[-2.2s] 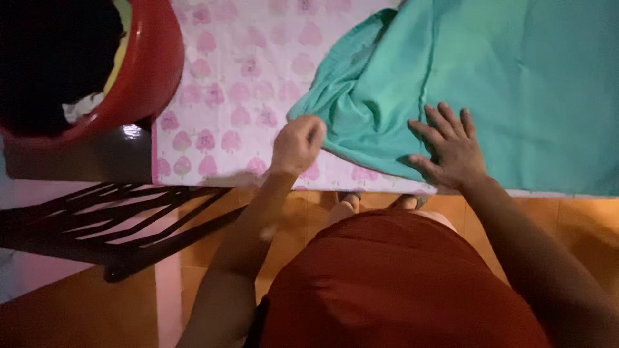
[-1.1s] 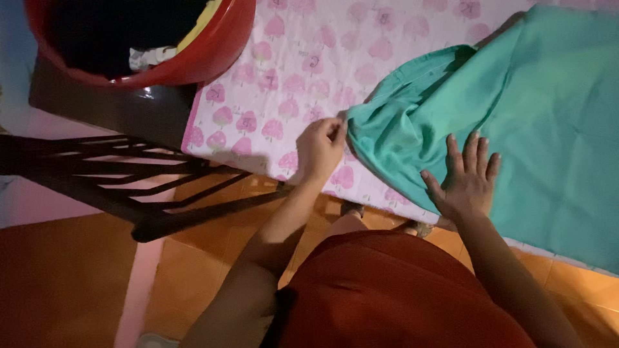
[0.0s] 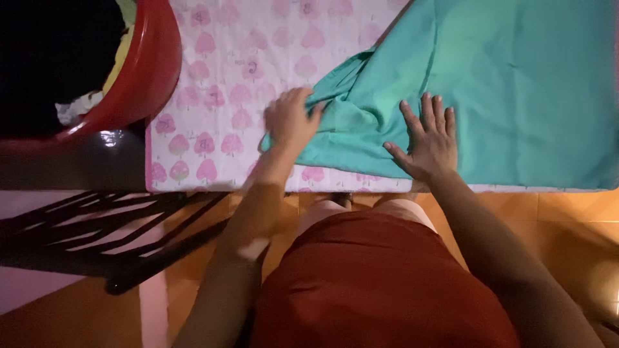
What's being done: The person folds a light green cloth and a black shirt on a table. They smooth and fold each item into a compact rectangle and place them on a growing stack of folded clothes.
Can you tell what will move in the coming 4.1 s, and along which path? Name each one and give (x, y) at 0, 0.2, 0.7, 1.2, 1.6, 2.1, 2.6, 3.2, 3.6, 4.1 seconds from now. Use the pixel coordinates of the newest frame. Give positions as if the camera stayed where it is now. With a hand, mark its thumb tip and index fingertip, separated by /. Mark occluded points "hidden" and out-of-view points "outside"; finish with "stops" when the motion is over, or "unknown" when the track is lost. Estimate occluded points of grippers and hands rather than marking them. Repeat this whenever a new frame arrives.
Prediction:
light green cloth: (464, 92) (464, 89) (468, 75) (463, 73) (472, 66) (477, 69) (471, 68) (456, 39) (444, 49) (448, 28)
left hand: (320, 106)/(311, 93) (357, 91)/(354, 74) (290, 57)/(282, 58) (292, 55)/(275, 51) (356, 98)/(353, 88) (380, 44)/(372, 51) (363, 41)/(359, 35) outside outside outside
right hand: (384, 143)/(404, 101) (386, 145)/(406, 102) (389, 140)/(407, 100) (388, 131)/(418, 91) (430, 78)/(428, 65) outside outside outside outside outside

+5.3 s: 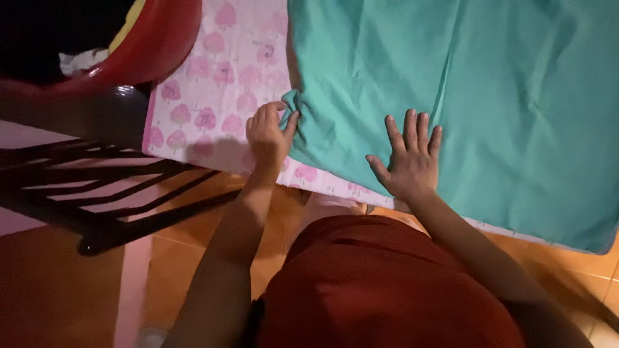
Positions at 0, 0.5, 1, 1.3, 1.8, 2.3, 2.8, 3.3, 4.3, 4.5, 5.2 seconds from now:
light green cloth: (450, 97) (436, 90) (434, 93) (442, 84) (444, 90) (446, 89) (443, 83) (438, 88) (430, 89) (432, 87) (447, 71)
left hand: (296, 114)/(282, 108) (280, 128)/(265, 129) (313, 130)/(309, 122) (317, 111)/(316, 106) (313, 81)/(301, 75) (302, 63)/(289, 58) (290, 76)/(276, 79) (277, 105)/(264, 105) (277, 107)/(267, 98) (274, 107)/(267, 98) (288, 52)/(270, 50)
right hand: (368, 157)/(391, 116) (365, 156)/(386, 115) (362, 140)/(384, 104) (353, 132)/(373, 98) (356, 134)/(375, 98) (356, 136)/(378, 99) (371, 131)/(388, 97) (381, 136)/(416, 102) (382, 135)/(416, 97) (379, 135)/(417, 97) (394, 109)/(421, 73)

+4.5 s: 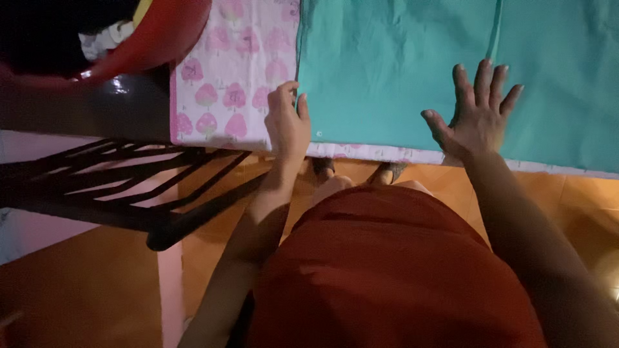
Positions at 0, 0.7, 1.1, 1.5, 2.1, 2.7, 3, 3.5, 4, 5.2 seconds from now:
light green cloth: (474, 53) (491, 33) (499, 55) (498, 57) (499, 48) (493, 35) (496, 33) (490, 41) stops
left hand: (302, 95)/(293, 86) (312, 32)/(291, 32) (318, 25)/(297, 32) (298, 13)/(287, 28) outside outside outside outside (474, 92)/(479, 48) (457, 191)/(474, 177)
right hand: (423, 113)/(460, 67) (435, 83)/(465, 39) (430, 85)/(468, 37) (433, 79)/(484, 31) outside outside outside outside (477, 76)/(530, 37) (463, 201)/(482, 161)

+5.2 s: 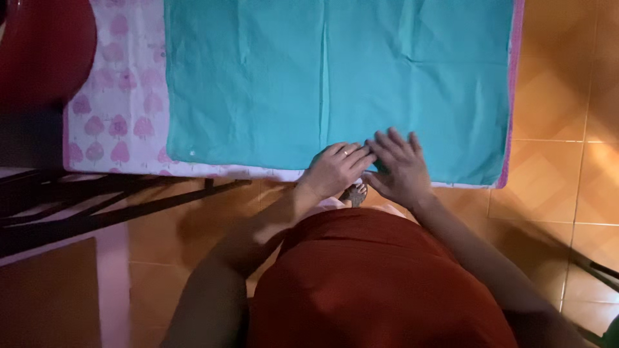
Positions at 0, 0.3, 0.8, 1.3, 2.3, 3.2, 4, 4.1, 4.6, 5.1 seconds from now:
light green cloth: (334, 68) (330, 64) (335, 55) (341, 23) (347, 5) (353, 12) (319, 83) (315, 94) (319, 111) (347, 95)
left hand: (359, 169)/(371, 156) (327, 159)/(338, 148) (254, 139)/(265, 132) (255, 33)/(249, 30) outside (285, 71)/(297, 55) (228, 123)/(245, 115) (232, 138)/(243, 127) (256, 178)/(253, 144) (347, 114)/(360, 85)
right hand: (362, 177)/(371, 139) (388, 168)/(392, 151) (457, 146)/(459, 137) (495, 43)/(501, 43) outside (401, 79)/(403, 42) (435, 135)/(409, 108) (433, 149)/(408, 122) (417, 168)/(409, 136) (376, 120)/(373, 86)

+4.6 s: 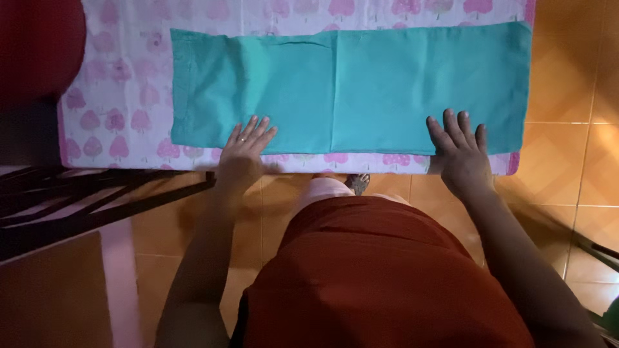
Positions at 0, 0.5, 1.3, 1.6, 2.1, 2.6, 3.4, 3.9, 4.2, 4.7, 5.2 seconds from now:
light green cloth: (343, 92) (372, 74) (372, 74) (372, 74) (372, 74) (372, 74) (372, 74) (372, 74) (372, 74) (370, 81) (373, 86)
left hand: (275, 163)/(273, 129) (367, 97)/(382, 67) (375, 84)/(377, 51) (396, 98)/(393, 61) (397, 98)/(394, 62) (395, 97)/(393, 61) (377, 105)/(381, 74) (273, 77)/(275, 56) (232, 53)/(214, 37) (247, 50)/(236, 24) (243, 55)/(232, 45)
right hand: (439, 151)/(432, 118) (396, 103)/(394, 68) (385, 90)/(399, 53) (408, 82)/(430, 45) (460, 44)/(506, 15) (459, 94)/(511, 76) (450, 95)/(496, 74) (314, 87)/(336, 50) (303, 86)/(323, 47) stops

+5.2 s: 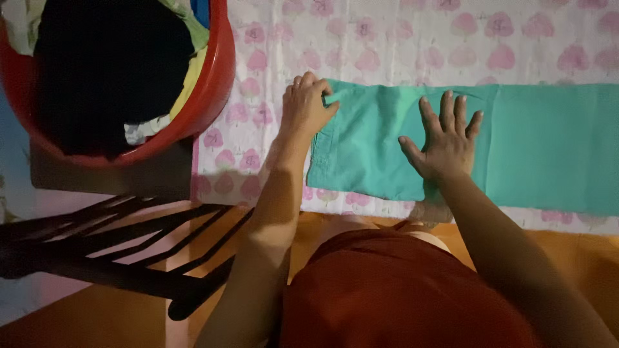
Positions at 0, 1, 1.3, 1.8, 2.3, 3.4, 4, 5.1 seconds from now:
light green cloth: (488, 145) (496, 137) (496, 138) (493, 139) (497, 142) (497, 142) (497, 142) (494, 133)
left hand: (334, 105)/(325, 97) (322, 99)/(311, 94) (319, 95)/(309, 96) (318, 126)/(308, 128) (379, 141)/(398, 123) (495, 166)/(508, 135) (515, 129)/(501, 86) (507, 119)/(491, 78)
right hand: (401, 139)/(425, 99) (403, 131)/(427, 91) (406, 130)/(431, 90) (405, 131)/(431, 92) (410, 134)/(433, 98) (502, 153)/(529, 124) outside outside

